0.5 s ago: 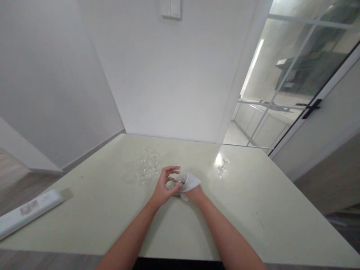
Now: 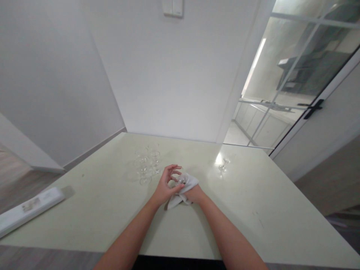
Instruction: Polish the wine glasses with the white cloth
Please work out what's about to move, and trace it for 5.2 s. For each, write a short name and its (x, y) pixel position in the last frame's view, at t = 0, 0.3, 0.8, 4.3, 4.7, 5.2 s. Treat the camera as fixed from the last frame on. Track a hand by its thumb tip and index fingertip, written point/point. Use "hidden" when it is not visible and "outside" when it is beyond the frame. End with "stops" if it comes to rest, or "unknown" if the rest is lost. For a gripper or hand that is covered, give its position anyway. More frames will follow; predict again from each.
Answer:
white cloth: (185, 189) (183, 194) (188, 180) (188, 180) (181, 185) (181, 184)
clear wine glass: (179, 179) (177, 179) (169, 177) (226, 172) stops
left hand: (183, 185)/(177, 168) (183, 185)/(178, 169) (172, 174)/(164, 165) (188, 175)/(187, 166) (149, 163)/(129, 160) (151, 167)/(132, 164)
right hand: (173, 187)/(170, 186) (172, 193)/(169, 188) (187, 174)/(185, 173) (182, 177)/(179, 177) (182, 179)/(178, 177) (181, 181)/(180, 179)

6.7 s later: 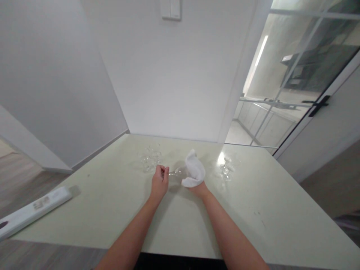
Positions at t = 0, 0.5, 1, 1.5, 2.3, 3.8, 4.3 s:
white cloth: (188, 181) (188, 177) (190, 171) (185, 175) (190, 180) (187, 175) (178, 176)
clear wine glass: (181, 172) (179, 176) (179, 174) (178, 176) (179, 180) (177, 176) (174, 175)
left hand: (168, 169)/(166, 173) (173, 172)/(171, 175) (167, 169)/(167, 173) (167, 170)/(167, 173) (169, 176)/(169, 180) (168, 170)/(168, 173) (164, 168)/(165, 172)

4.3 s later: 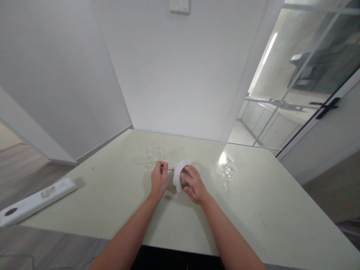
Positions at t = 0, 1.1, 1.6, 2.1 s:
white cloth: (180, 173) (183, 180) (186, 184) (192, 175)
right hand: (182, 189)/(177, 177) (183, 183)/(185, 167) (195, 167)/(191, 166) (201, 165)/(192, 166)

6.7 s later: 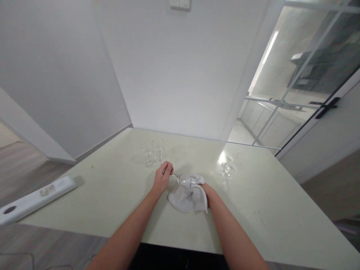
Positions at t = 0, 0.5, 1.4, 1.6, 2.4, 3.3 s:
white cloth: hidden hidden (197, 179) (189, 183) (185, 193) (183, 190)
clear wine glass: (182, 180) (182, 174) (200, 167) (192, 170) (181, 173) (180, 172)
left hand: (172, 165)/(172, 172) (170, 163)/(170, 169) (184, 174)/(184, 177) (182, 172)/(179, 170) (180, 175)/(181, 163) (182, 176)/(180, 165)

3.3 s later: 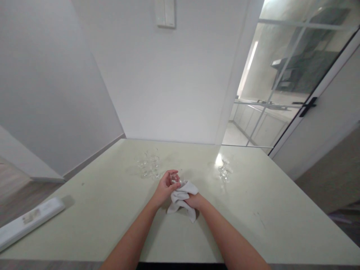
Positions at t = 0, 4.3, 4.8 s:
white cloth: (182, 199) (186, 187) (184, 189)
clear wine glass: (178, 181) (229, 184) (229, 184)
left hand: (180, 185)/(177, 173) (172, 175)/(167, 170) (163, 168)/(146, 166)
right hand: (174, 196)/(171, 193) (184, 180)/(182, 178) (184, 188)/(182, 182)

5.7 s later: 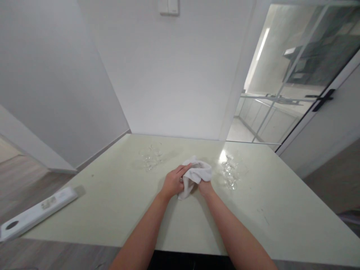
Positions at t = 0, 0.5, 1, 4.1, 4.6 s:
left hand: (184, 180)/(192, 166) (176, 164)/(181, 173) (180, 168)/(180, 171) (172, 164)/(174, 169) (173, 164)/(174, 169)

